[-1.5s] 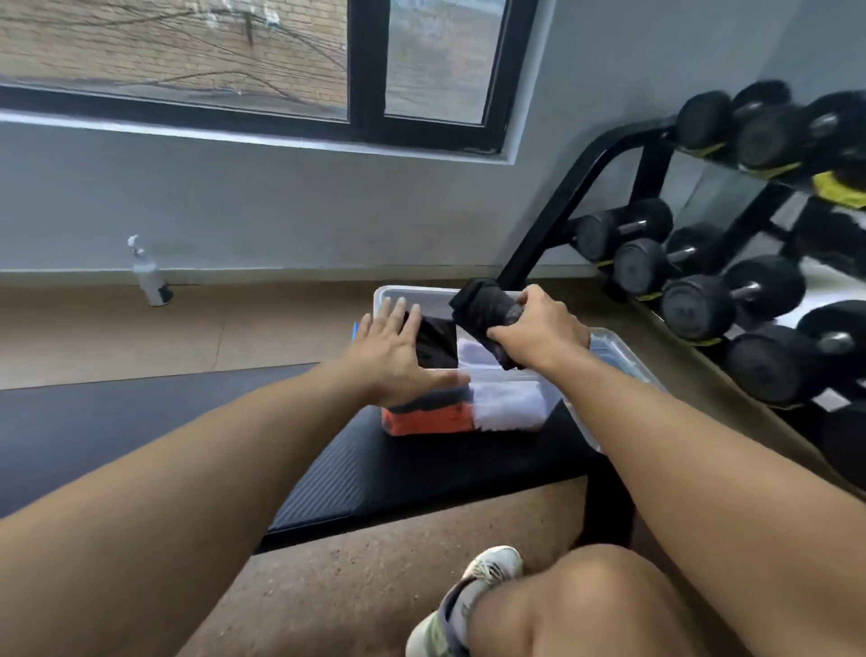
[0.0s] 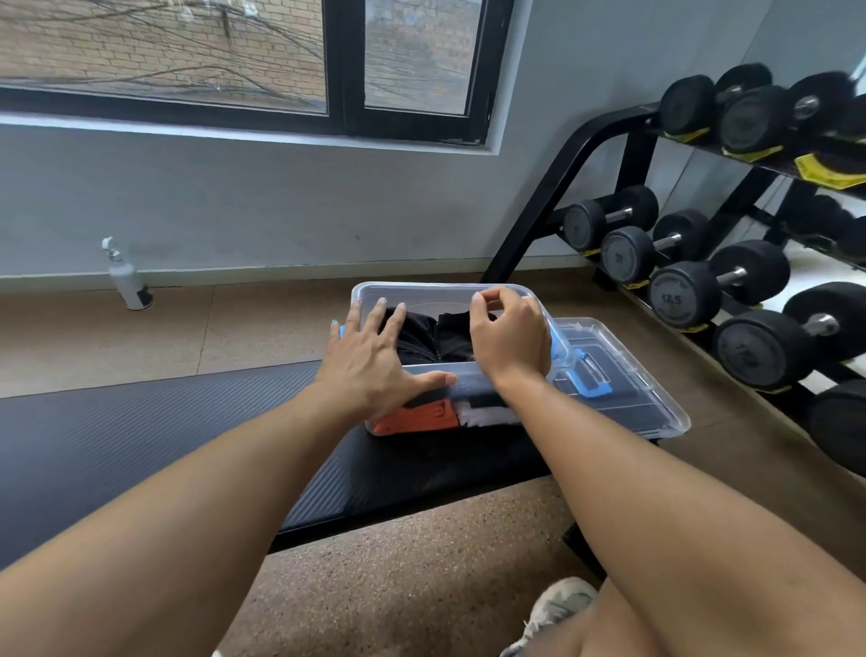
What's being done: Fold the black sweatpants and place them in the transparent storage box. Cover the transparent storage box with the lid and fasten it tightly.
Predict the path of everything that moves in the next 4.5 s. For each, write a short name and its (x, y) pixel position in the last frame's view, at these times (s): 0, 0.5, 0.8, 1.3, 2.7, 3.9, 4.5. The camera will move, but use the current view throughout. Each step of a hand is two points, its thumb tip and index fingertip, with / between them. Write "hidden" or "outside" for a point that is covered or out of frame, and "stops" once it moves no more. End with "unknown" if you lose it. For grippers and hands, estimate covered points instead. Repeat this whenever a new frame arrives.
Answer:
folded black sweatpants: (460, 337) (460, 337) (460, 337) (460, 337) (460, 337) (499, 351) (526, 351)
clear lid with blue handle: (609, 379) (608, 383) (611, 361) (472, 252) (455, 311) (470, 312) (495, 314)
transparent storage box: (453, 366) (453, 366) (453, 366) (453, 366) (452, 370) (468, 369) (492, 372)
left hand: (456, 373)/(398, 300) (461, 365)/(398, 292) (461, 366)/(396, 292) (351, 284)/(331, 278) (385, 339)/(333, 336) (432, 356)/(372, 301) (448, 363)/(400, 308)
right hand: (481, 294)/(477, 306) (634, 415)/(681, 447) (650, 384)/(667, 397) (558, 302)/(570, 297) (551, 319)/(559, 327) (571, 318)/(574, 307) (598, 316)/(594, 309)

